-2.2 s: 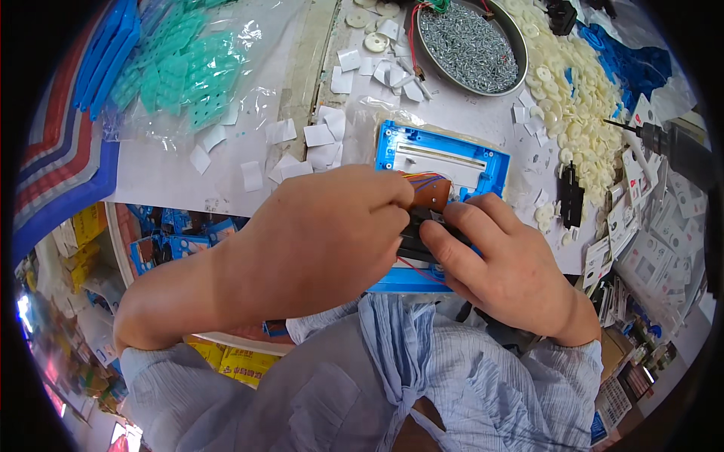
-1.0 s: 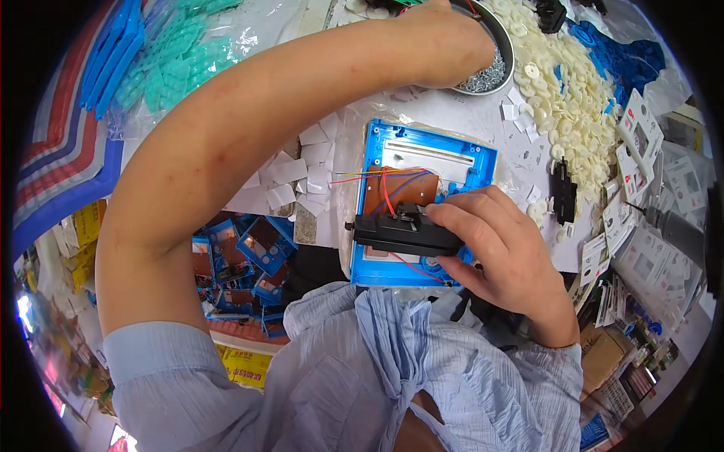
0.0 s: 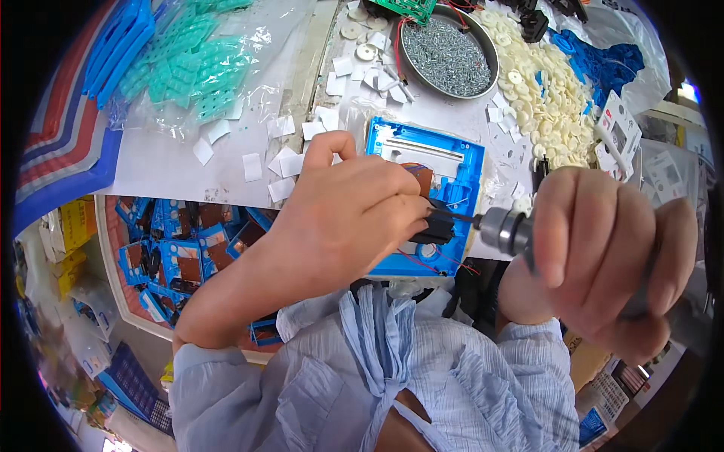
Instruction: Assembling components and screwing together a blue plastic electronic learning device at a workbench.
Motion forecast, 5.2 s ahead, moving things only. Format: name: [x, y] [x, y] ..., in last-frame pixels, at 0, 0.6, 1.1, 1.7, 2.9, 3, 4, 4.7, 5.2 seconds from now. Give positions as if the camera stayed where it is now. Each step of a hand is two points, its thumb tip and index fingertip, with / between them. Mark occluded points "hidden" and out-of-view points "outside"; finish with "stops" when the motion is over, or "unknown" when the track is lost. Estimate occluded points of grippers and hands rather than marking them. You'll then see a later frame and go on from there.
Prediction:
black motor module: [430, 228] [410, 219] [407, 219] [407, 222] [416, 221] [417, 220] [436, 149] [449, 154] [449, 154]
gray electric screwdriver: [594, 266] [597, 273] [577, 276] [566, 291] [621, 246] [627, 241] [680, 184] [680, 184] [648, 142]
left hand: [410, 225]/[424, 210] [398, 241]/[404, 195] [370, 244]/[392, 203] [379, 245]/[394, 209] [370, 248]/[388, 211] [371, 247]/[388, 210] [391, 201]/[416, 153] [429, 115]/[433, 102] [464, 60]/[447, 56]
right hand: [629, 373]/[655, 300] [584, 394]/[610, 311] [544, 348]/[560, 265] [473, 351]/[509, 285] [652, 307]/[658, 205] [657, 298]/[676, 195] [468, 167]/[472, 134] [503, 147]/[501, 124] [674, 204]/[656, 65]

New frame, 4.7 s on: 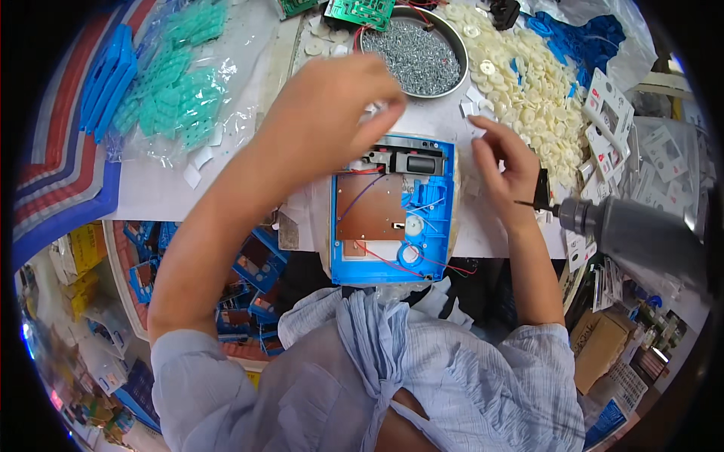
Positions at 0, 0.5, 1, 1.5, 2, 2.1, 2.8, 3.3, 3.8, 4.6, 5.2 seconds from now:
blue casing with brown circuit board: [391, 210] [391, 210] [391, 210] [391, 210] [391, 210] [391, 210] [189, 304] [168, 294] hidden hidden hidden
black motor module: [398, 158] [398, 158] [398, 158] [398, 158] [398, 158] [398, 158] [156, 278] hidden hidden hidden hidden
gray electric screwdriver: [639, 235] [624, 109] [623, 165] [601, 202] [586, 151] [588, 152] [668, 182] stops
round blue plastic knob: hidden hidden hidden hidden hidden hidden hidden hidden [544, 34] [405, 218] [400, 220]
left hand: [388, 121]/[391, 107] [427, 59]/[410, 57] [429, 111]/[428, 103] [422, 191]/[422, 172] [400, 182]/[404, 156] [402, 181]/[406, 155] [158, 290]/[142, 246] [147, 282]/[127, 279] [347, 225]/[366, 193] [388, 250]/[403, 217] [379, 277]/[398, 246]
right hand: [476, 141]/[471, 117] [661, 174]/[615, 17] [622, 181]/[623, 69] [604, 249]/[603, 115] [476, 132]/[488, 109] [463, 131]/[481, 110] [621, 146]/[636, 127] [550, 43]/[550, 35] [536, 34]/[540, 27] [422, 215]/[435, 214] [441, 229]/[447, 209]

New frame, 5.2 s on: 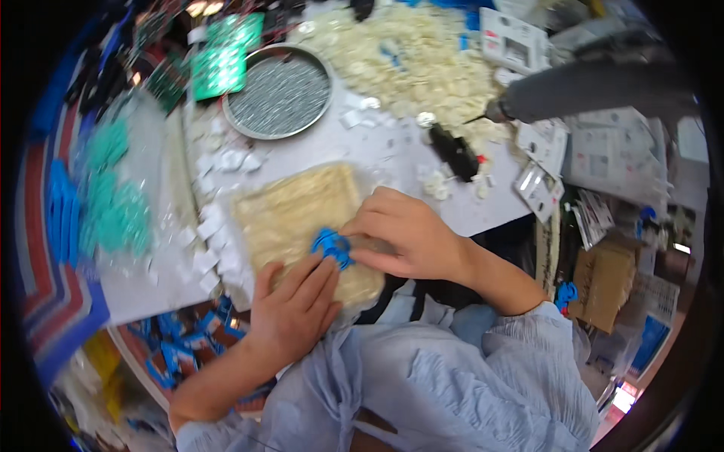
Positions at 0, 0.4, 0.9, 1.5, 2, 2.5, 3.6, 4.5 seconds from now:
white printed faceplate: hidden [535, 127] [535, 127] [534, 48] [604, 126] [523, 184] [258, 252] [248, 283]
blue casing with keypad holes: [65, 212] [65, 212] [65, 212] [65, 212] [66, 194] [93, 218] [277, 191] [269, 213]
left hand: [333, 306]/[336, 273] [328, 304]/[333, 272] [328, 303]/[336, 277] [103, 156]/[96, 137] [59, 193]/[59, 208] [58, 237]/[60, 229] [238, 267]/[217, 225] [204, 308]/[201, 266]
right hand: [368, 243]/[363, 225] [511, 137]/[511, 128] [472, 107]/[467, 92] [531, 44]/[545, 33] [578, 99]/[582, 92] [556, 195]/[542, 157] [312, 291]/[294, 201] [306, 299]/[278, 232]

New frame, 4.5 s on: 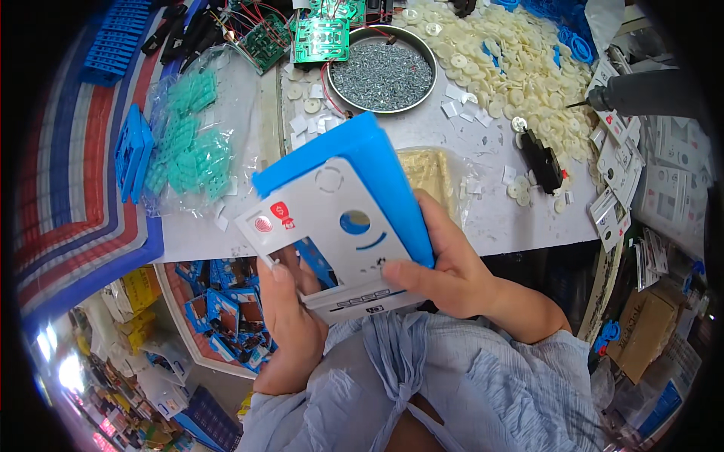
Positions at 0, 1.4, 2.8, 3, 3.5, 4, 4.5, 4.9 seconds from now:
white printed faceplate: [328, 243] [356, 230] [384, 185] [387, 192] [383, 183] stops
blue casing with keypad holes: [362, 181] [370, 195] [394, 234] [394, 234] [389, 225] [390, 221] stops
small cream plastic gear: hidden hidden hidden hidden hidden hidden [478, 77] [446, 135]
left hand: [274, 259]/[279, 220] [280, 197]/[305, 189] [333, 214]/[314, 160] [339, 228]/[320, 170] [345, 226]/[342, 181] [383, 258]/[401, 231] [388, 260]/[402, 228] [408, 223]/[402, 195]
right hand: [387, 268]/[371, 200] [417, 291]/[404, 218] [455, 262]/[439, 254] [457, 262]/[435, 245] [441, 270]/[423, 237] [446, 263]/[432, 220] [487, 88]/[481, 75] [457, 136]/[453, 120]

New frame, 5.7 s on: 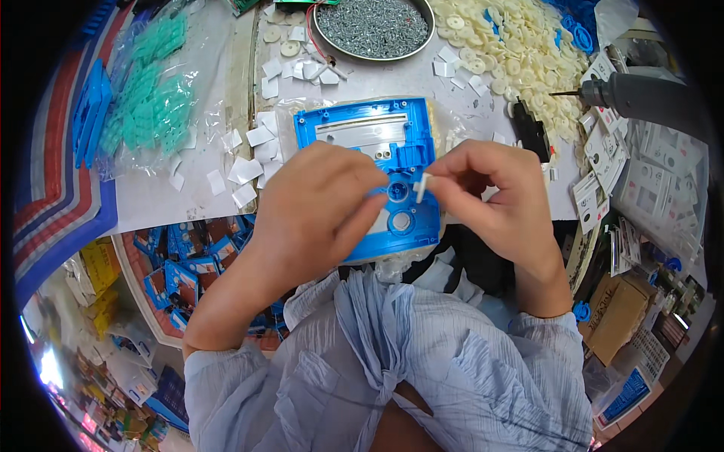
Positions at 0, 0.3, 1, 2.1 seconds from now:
small cream plastic gear: [422, 188] [399, 195] [400, 193] [397, 189]
left hand: [376, 205]/[386, 186] [363, 222]/[381, 203] [364, 228]/[394, 203] [373, 232]/[387, 201]
right hand: [428, 188]/[431, 185] [407, 197]/[425, 194] [462, 156]/[483, 165] [435, 239]/[411, 193]

